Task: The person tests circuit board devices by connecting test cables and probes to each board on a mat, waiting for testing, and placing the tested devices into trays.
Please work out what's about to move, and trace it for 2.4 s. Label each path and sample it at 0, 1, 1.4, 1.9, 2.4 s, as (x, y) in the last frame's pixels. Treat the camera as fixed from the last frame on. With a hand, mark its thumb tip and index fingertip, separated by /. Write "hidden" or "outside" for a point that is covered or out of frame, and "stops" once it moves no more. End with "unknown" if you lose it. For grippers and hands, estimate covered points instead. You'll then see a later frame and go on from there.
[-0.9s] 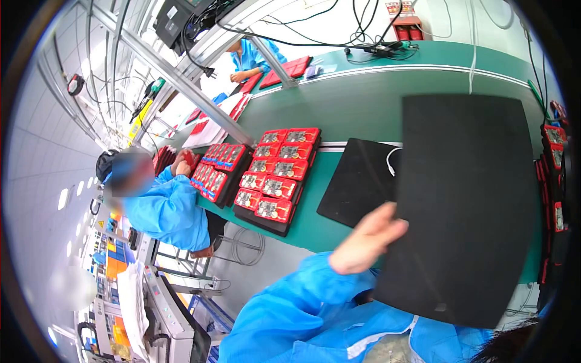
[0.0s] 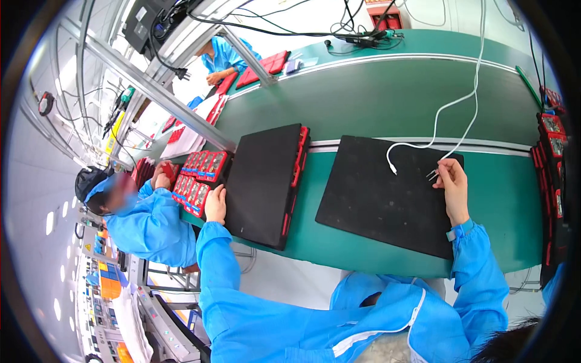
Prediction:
black foam tray: (261, 184) (559, 195) stops
white test cable with metal probes: (470, 125) (499, 111) (561, 151) hidden hidden
left hand: (223, 189)/(221, 185) (445, 217)/(447, 194) (534, 207)/(533, 209) (541, 196)/(542, 197) unknown
right hand: (442, 165)/(439, 163) (481, 168)/(478, 166) (556, 214)/(555, 206) unknown

